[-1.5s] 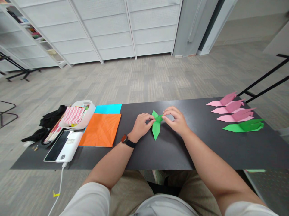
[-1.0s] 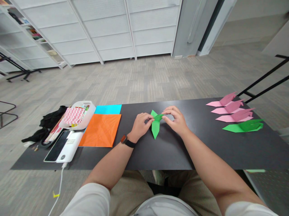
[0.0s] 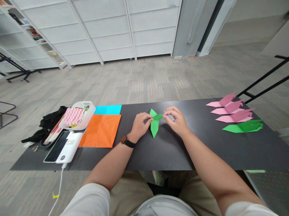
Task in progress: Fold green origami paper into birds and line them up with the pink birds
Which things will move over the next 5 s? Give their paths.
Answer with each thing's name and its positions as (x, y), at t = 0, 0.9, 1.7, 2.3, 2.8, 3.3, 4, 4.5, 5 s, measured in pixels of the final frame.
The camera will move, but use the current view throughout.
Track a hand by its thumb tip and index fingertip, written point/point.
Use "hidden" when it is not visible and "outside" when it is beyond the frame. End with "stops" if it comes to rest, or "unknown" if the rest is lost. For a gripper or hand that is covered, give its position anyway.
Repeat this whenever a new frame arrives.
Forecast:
green origami bird: (155, 121) (157, 122) (157, 123) (162, 116) (232, 120) (274, 140) (253, 138) (252, 139) (249, 139)
left hand: (152, 119)/(152, 120) (155, 123)/(153, 121) (153, 124)/(152, 124) (146, 117)/(149, 115) stops
right hand: (164, 116)/(164, 117) (160, 121)/(159, 120) (160, 124)/(160, 123) (166, 116)/(167, 117) (236, 124)/(234, 125) (280, 146)/(278, 147) (258, 146)/(258, 144) (262, 148)/(266, 144) (265, 143)/(269, 138)

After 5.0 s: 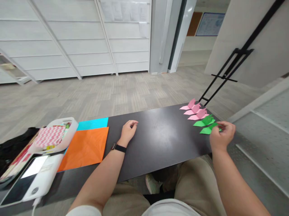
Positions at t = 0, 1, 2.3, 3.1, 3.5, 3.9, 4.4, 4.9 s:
orange origami paper sheet: (85, 148) (85, 148) (83, 146) (139, 137) (149, 132) (147, 132) stops
left hand: (135, 124)/(138, 124) (131, 123)/(135, 119) (90, 154)/(87, 142) (149, 140)/(151, 136) (153, 132)/(154, 126) (150, 133)/(147, 123) (150, 133)/(145, 121) (140, 128)/(136, 120)
right hand: (216, 129)/(217, 125) (149, 115)/(149, 114) (148, 117)/(147, 116) (153, 114)/(151, 112) (154, 114)/(152, 113) (147, 122)/(144, 119) (147, 127)/(144, 122) (148, 128)/(145, 121)

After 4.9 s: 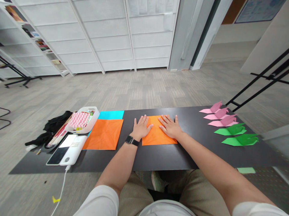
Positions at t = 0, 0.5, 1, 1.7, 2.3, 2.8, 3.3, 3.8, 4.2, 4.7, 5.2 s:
orange origami paper sheet: (158, 130) (159, 130) (159, 130) (160, 131) (158, 127) (160, 126) (160, 123) (161, 127) stops
left hand: (152, 125)/(149, 117) (164, 139)/(159, 122) (161, 138)/(157, 123) (149, 146)/(151, 140) (145, 139)/(146, 139) (150, 145)/(148, 127) (148, 130)/(147, 128) (147, 132)/(146, 127) (145, 128)/(142, 116) (162, 133)/(162, 124) (162, 133)/(162, 126)
right hand: (160, 126)/(158, 119) (161, 125)/(159, 118) (165, 132)/(164, 123) (167, 129)/(165, 121) (177, 130)/(170, 122) (175, 126)/(172, 126) (175, 126)/(173, 127) (176, 130)/(175, 120) (175, 129)/(176, 115) (175, 130)/(175, 117) (175, 129)/(175, 119)

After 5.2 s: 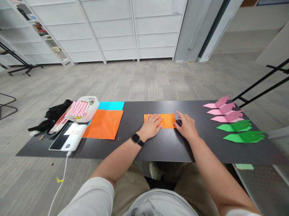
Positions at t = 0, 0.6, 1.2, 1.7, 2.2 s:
right hand: (176, 122)/(176, 113) (164, 126)/(167, 124) (173, 126)/(174, 123) (176, 117)/(174, 114) (163, 123)/(161, 120)

